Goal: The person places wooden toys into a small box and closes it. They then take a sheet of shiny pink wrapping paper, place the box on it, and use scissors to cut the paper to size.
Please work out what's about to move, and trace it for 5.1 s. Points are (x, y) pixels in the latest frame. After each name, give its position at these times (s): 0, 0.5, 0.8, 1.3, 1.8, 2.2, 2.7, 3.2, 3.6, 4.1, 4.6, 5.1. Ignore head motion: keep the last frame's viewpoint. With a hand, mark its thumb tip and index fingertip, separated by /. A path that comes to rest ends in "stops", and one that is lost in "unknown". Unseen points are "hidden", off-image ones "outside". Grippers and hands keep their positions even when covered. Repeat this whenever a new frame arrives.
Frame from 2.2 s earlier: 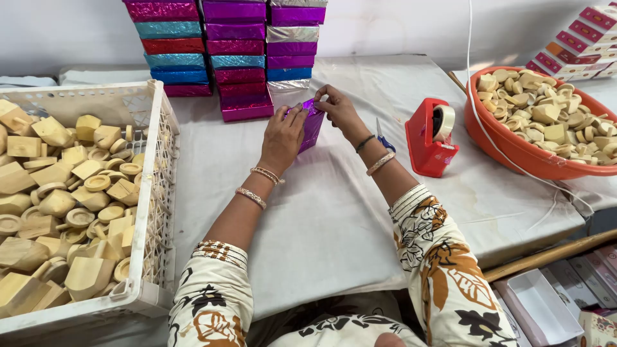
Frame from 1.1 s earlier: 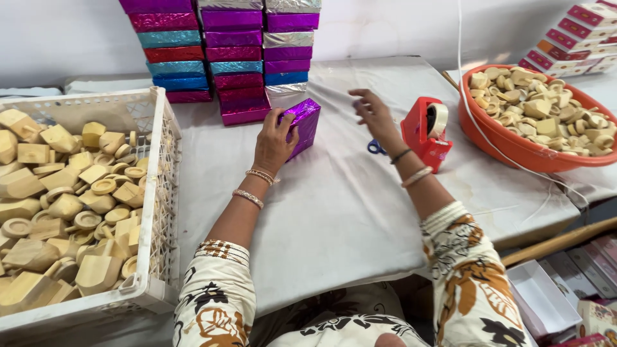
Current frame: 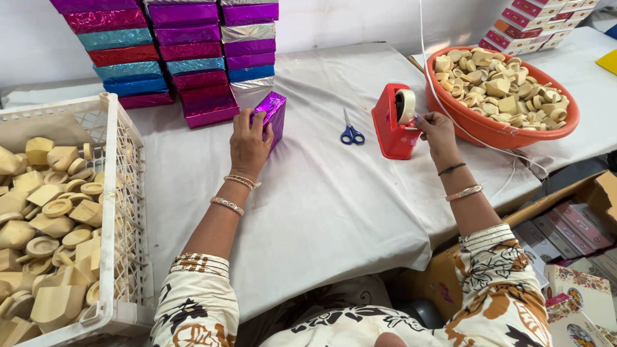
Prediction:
purple foil-wrapped box: (271, 119) (271, 119) (272, 118) (273, 117) (273, 117) (273, 116) (269, 123) (271, 125) (272, 122) (270, 125) (266, 132) (273, 135)
strip of clear tape: (412, 128) (412, 128) (414, 131) (413, 131) (414, 131) (354, 137) (264, 100) (260, 105) hidden hidden hidden hidden
left hand: (269, 126)/(262, 113) (269, 126)/(263, 113) (269, 125)/(263, 113) (271, 123)/(264, 112) (270, 124)/(262, 113) (270, 124)/(261, 114) (269, 126)/(258, 113) (271, 123)/(259, 110) (269, 124)/(260, 105) (269, 124)/(257, 105) (294, 144)/(296, 132) (251, 126)/(244, 122)
right hand: (416, 118)/(417, 120) (419, 124)/(419, 125) (419, 132)/(427, 132) (416, 135)/(417, 138) (414, 135)/(418, 138) (354, 139)/(358, 138) (267, 101)/(271, 102) (263, 106)/(270, 101) (268, 103)/(272, 90) (265, 104)/(270, 96) (292, 106)/(296, 107) (290, 120)/(293, 114)

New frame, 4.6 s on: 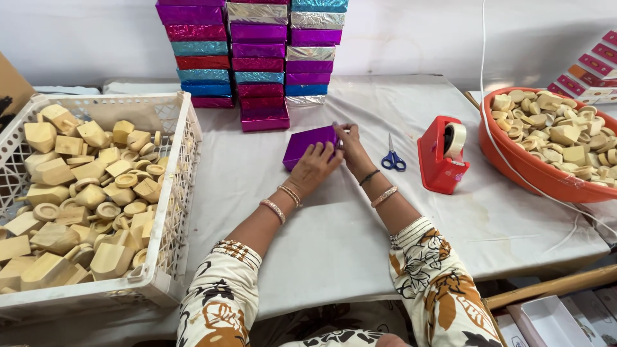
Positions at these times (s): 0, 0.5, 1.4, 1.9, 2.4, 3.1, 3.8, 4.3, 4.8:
purple foil-wrapped box: (308, 146) (315, 149) (312, 143) (328, 114) (312, 108) stops
left hand: (333, 161)/(337, 150) (295, 138)/(289, 134) (298, 137)/(286, 120) (288, 135)/(280, 129) (296, 137)/(289, 131) (298, 135)/(290, 130) (304, 130)/(308, 125) (304, 131)/(306, 131) (301, 137)/(302, 133)
right hand: (337, 125)/(340, 126) (333, 138)/(336, 133) (329, 131)/(325, 132) (345, 101)/(340, 107) (326, 93)/(332, 101) (317, 126)/(322, 98) (322, 125)/(320, 99) (320, 125)/(319, 100) (323, 126)/(323, 97)

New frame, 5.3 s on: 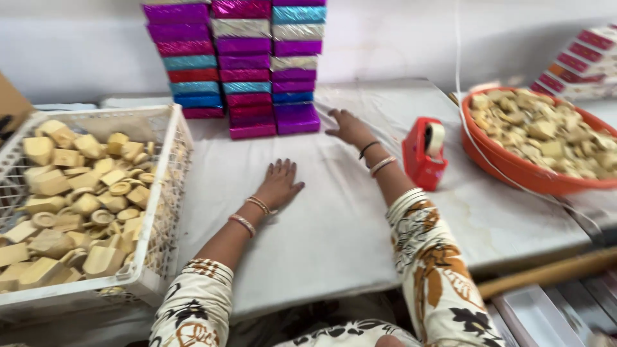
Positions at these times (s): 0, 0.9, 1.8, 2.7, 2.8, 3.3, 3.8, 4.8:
white patterned box lid with pink sides: hidden hidden hidden (454, 162) (389, 155) (302, 149) (304, 145) (333, 142)
small white box base: hidden hidden hidden hidden hidden (294, 170) (288, 154) (289, 157)
left hand: (302, 185)/(294, 164) (298, 194)/(289, 171) (293, 189)/(283, 167) (295, 179)/(295, 169) (292, 173)/(298, 166) (282, 156)/(278, 142) (288, 156)/(280, 130) (274, 151)/(268, 151)
right hand: (326, 131)/(329, 110) (529, 314)/(542, 299) (542, 310)/(563, 302) (455, 157)/(477, 121) (384, 148)/(410, 113) (296, 148)/(316, 112) (288, 148)/(314, 108) (344, 119)/(333, 126)

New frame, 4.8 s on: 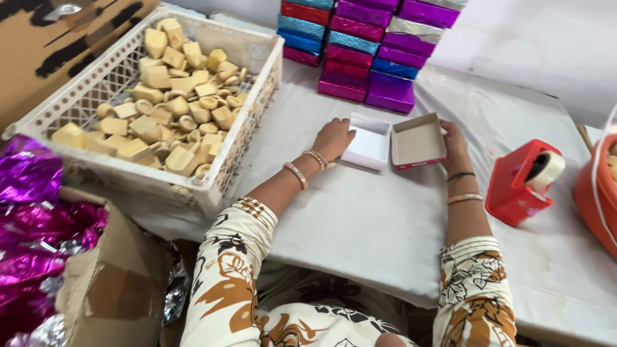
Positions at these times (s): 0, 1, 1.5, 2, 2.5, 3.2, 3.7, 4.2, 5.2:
white patterned box lid with pink sides: (418, 141) (417, 153) stops
wooden paddle toy with stick handle: hidden (150, 130) (313, 70) (370, 128) stops
left hand: (354, 130)/(347, 127) (147, 135)/(148, 120) (314, 87)/(304, 66) (367, 139)/(369, 118) (363, 133)/(370, 116) (368, 126)/(385, 112) (236, 69)/(230, 69) (208, 144)/(220, 133) (217, 136)/(227, 135)
right hand: (440, 120)/(424, 124) (427, 130)/(428, 126) (401, 133)/(401, 129) (388, 139)/(392, 122) (388, 138)/(388, 123) (387, 138)/(387, 121) (385, 136)/(385, 129) (376, 143)/(375, 136) (379, 136)/(374, 132)

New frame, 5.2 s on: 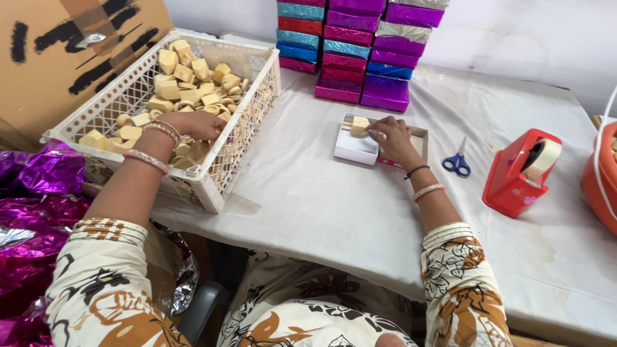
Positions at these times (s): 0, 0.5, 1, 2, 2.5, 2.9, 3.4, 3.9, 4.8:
wooden paddle toy with stick handle: hidden hidden (287, 91) (355, 149) stops
left hand: (219, 139)/(229, 138) (219, 132)/(223, 139) (293, 82)/(296, 82) (360, 147)/(355, 143) (351, 155)/(357, 153) (351, 153)/(359, 153) (302, 60)/(300, 60) (233, 109)/(241, 97) (266, 88)/(264, 102)
right hand: (370, 134)/(367, 131) (374, 126)/(371, 124) (377, 118)/(372, 118) (365, 151)/(365, 141) (374, 149)/(369, 143) (369, 143)/(366, 140) (376, 133)/(373, 129) (381, 136)/(377, 133) (381, 134)/(379, 131)

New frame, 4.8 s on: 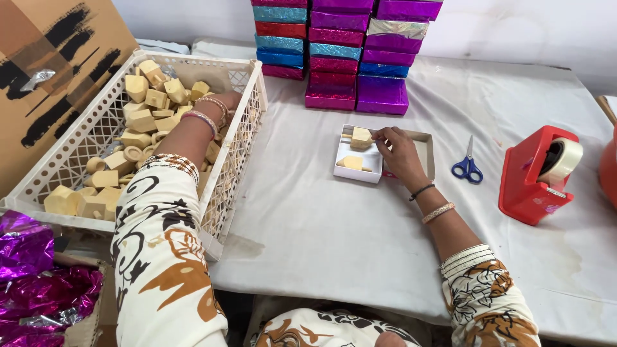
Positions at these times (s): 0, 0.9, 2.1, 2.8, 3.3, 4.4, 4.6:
small round wooden dish: hidden hidden (368, 123) (378, 126) (380, 121) (384, 122) (385, 123)
left hand: (246, 98)/(245, 112) (239, 106)/(231, 119) (373, 136)/(380, 115) (378, 134)/(381, 118) (382, 131)/(380, 115) (391, 132)/(384, 113) (390, 134)/(383, 115)
right hand: (378, 142)/(375, 139) (377, 142)/(375, 139) (389, 122)/(386, 116) stops

